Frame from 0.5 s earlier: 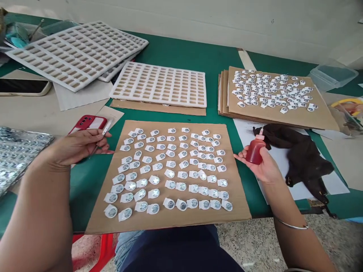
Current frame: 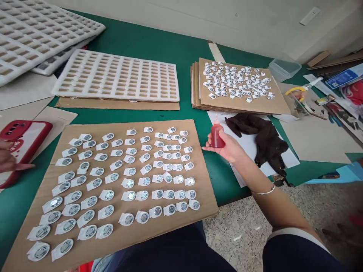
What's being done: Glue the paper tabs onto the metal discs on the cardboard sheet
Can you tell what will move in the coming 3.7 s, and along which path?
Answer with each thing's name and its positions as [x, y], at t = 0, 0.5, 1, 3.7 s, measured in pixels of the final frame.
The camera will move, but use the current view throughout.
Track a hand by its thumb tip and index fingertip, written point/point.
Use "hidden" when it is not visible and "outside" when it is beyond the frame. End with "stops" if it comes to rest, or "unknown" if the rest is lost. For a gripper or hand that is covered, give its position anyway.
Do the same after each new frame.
metal tweezers: [94, 123] [134, 110] [165, 99] hidden
red glue bottle: [217, 136] [213, 119] [211, 124] [226, 125]
right hand: [222, 128]/[211, 135] [216, 116]/[206, 119] [214, 119]/[204, 124] [229, 120]/[223, 120]

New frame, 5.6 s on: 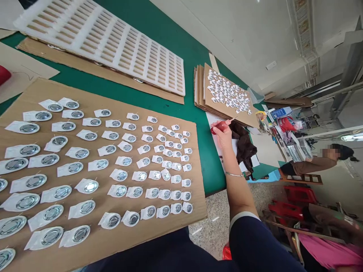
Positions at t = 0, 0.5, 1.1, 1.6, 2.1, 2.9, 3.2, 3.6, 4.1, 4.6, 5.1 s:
metal tweezers: hidden hidden [187, 123] [187, 113] [189, 114] [186, 119] [186, 122] [186, 124] [188, 132] [183, 158] [184, 161]
red glue bottle: [221, 126] [227, 125] [278, 83] [274, 85] [271, 86] [266, 92] [263, 92] [261, 93] [254, 94] [216, 115] [208, 118]
right hand: [214, 128]/[219, 123] [224, 123]/[223, 119] [293, 82]/[282, 82] unknown

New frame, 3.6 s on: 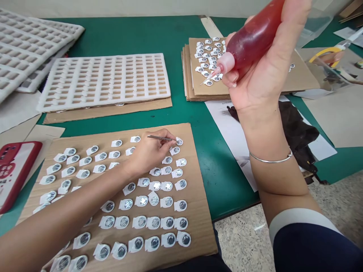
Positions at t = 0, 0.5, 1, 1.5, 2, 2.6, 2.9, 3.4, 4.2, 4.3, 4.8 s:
metal tweezers: [162, 138] [169, 146] [168, 180] [169, 184] [169, 184] [170, 184] [170, 184] [169, 184] [169, 184] [169, 184] [162, 170]
red glue bottle: [252, 42] [233, 55] [190, 117] [186, 122] [185, 122] [185, 122] [186, 122] [186, 121] [187, 120] stops
left hand: [176, 141]/[176, 142] [175, 145]/[179, 147] [168, 157]/[174, 160] [171, 157]/[175, 160] [170, 157]/[175, 160] [173, 157]/[175, 159] [172, 156]/[175, 159] [172, 156]/[175, 160] [172, 157]/[176, 159] [171, 157]/[176, 160] [168, 155]/[173, 160]
right hand: outside/[243, 38] [263, 4]/[226, 59] [176, 115]/[187, 118] [171, 123]/[184, 124] [171, 123]/[183, 125] [172, 122]/[183, 123] [171, 122]/[183, 124] [172, 121]/[184, 124] [174, 119]/[186, 121] stops

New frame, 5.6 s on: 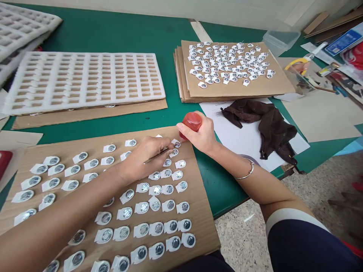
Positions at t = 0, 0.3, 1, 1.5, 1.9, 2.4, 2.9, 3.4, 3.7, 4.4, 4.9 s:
metal tweezers: [157, 156] [157, 153] [160, 143] [159, 143] [158, 143] [159, 143] [157, 142] stops
red glue bottle: [191, 124] [190, 125] [198, 130] [200, 133] [199, 133] [199, 134] [198, 133] [198, 134] [198, 134] [197, 136] [196, 137]
left hand: [170, 151]/[171, 156] [169, 151]/[172, 154] [173, 146]/[170, 150] stops
right hand: [177, 125]/[187, 125] [176, 128]/[187, 127] [185, 131]/[193, 126] [188, 133]/[195, 130] [187, 134]/[193, 131] [186, 134]/[193, 131] [187, 135]/[193, 131] [186, 135]/[192, 132] [186, 136]/[193, 132] [185, 136]/[191, 133] [183, 138]/[189, 134]

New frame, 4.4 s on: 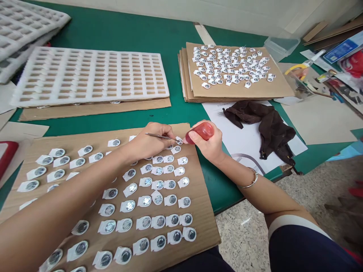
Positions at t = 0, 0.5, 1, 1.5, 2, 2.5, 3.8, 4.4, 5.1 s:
metal tweezers: [161, 137] [161, 136] [161, 136] [152, 156] [160, 156] [159, 154] [160, 152] [182, 193] [182, 194]
red glue bottle: [201, 132] [200, 134] [204, 127] [225, 117] [228, 117] [228, 117] [215, 115] [186, 130] [184, 132]
left hand: [175, 143]/[174, 144] [175, 142]/[174, 144] [176, 142]/[174, 143] [171, 152]/[171, 151] [173, 153]/[174, 153] [173, 153]/[174, 154] [170, 153]/[172, 157] [177, 166]/[179, 170] [178, 167]/[179, 170]
right hand: [190, 132]/[195, 130] [188, 134]/[193, 131] [200, 121]/[200, 124] [239, 103]/[221, 112] [240, 105]/[223, 112] [241, 104]/[225, 112] [218, 100]/[211, 112] [170, 131]/[181, 127] [170, 134]/[180, 131]

